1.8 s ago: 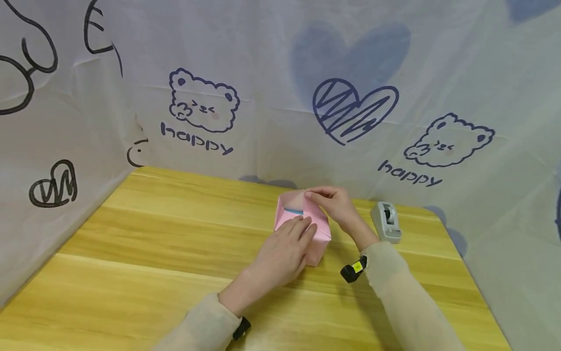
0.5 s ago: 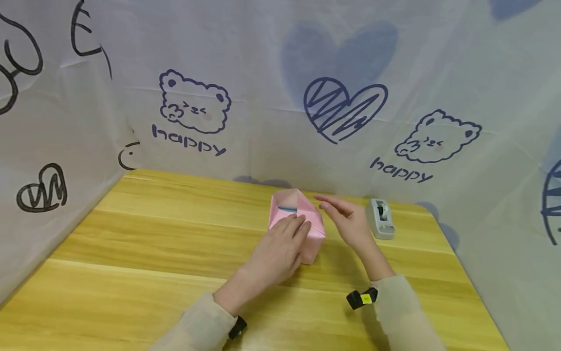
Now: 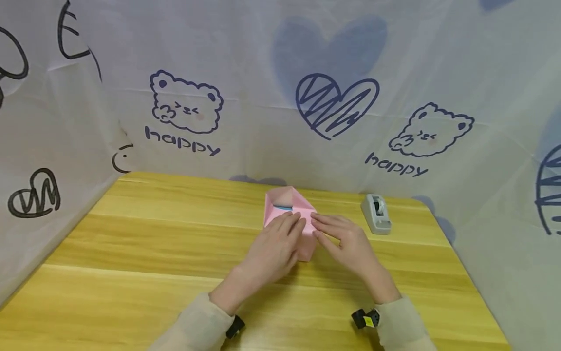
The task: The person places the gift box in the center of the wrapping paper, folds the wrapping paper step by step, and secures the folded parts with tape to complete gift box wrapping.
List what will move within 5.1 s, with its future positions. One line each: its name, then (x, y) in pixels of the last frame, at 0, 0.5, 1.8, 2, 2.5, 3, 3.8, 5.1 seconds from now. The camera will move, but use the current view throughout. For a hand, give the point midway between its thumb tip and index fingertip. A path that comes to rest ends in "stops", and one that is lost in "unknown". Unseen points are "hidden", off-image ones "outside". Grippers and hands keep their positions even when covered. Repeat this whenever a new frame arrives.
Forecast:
left hand: (298, 231) (294, 214) (280, 216) (280, 220) (281, 222) (276, 221) (273, 224) (276, 199)
right hand: (309, 225) (309, 225) (309, 226) (308, 225) (294, 221) (289, 222) stops

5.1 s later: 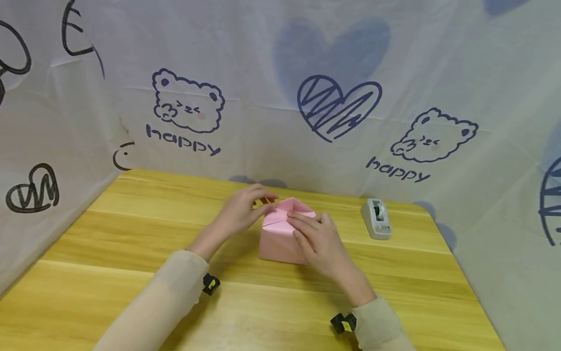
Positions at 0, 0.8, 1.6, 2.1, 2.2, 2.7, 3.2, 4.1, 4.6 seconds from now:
left hand: (275, 201) (285, 198) (291, 196) (293, 195) (293, 195) (292, 194) (278, 205) (278, 215) (283, 225)

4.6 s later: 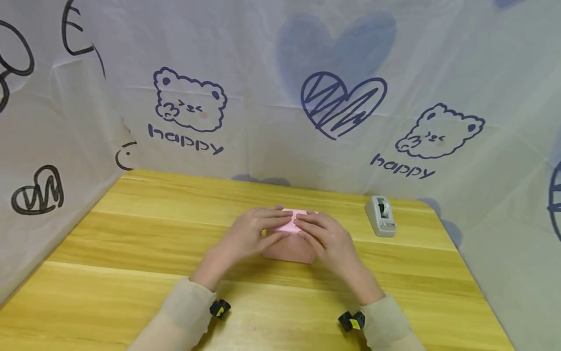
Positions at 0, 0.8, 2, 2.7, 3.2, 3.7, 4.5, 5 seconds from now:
right hand: (295, 226) (299, 222) (386, 209) (384, 219) (382, 219) (384, 220) (384, 225) (384, 229)

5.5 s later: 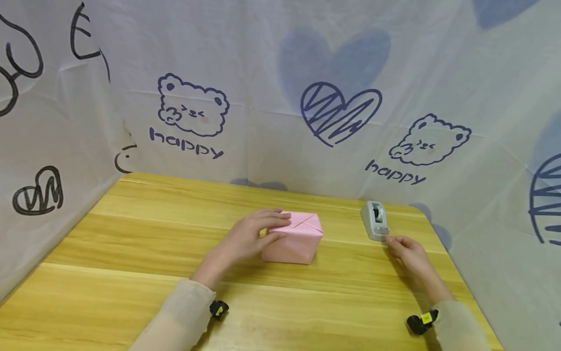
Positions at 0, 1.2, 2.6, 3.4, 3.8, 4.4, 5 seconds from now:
piece of clear tape: (383, 235) (386, 243) (298, 233) stops
right hand: (378, 236) (380, 243) (299, 238) (296, 227) (296, 229) (301, 232) (308, 227)

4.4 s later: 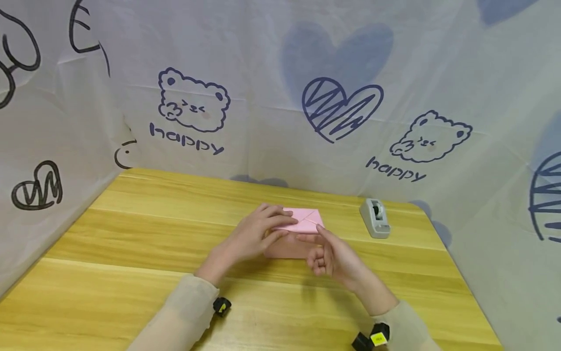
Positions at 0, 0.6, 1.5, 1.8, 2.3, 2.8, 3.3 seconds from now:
left hand: (290, 224) (290, 223) (287, 223) (287, 216) (274, 210) (273, 208) (274, 222)
right hand: (302, 229) (309, 224) (294, 225) (298, 218) (308, 211) (308, 212) (307, 227)

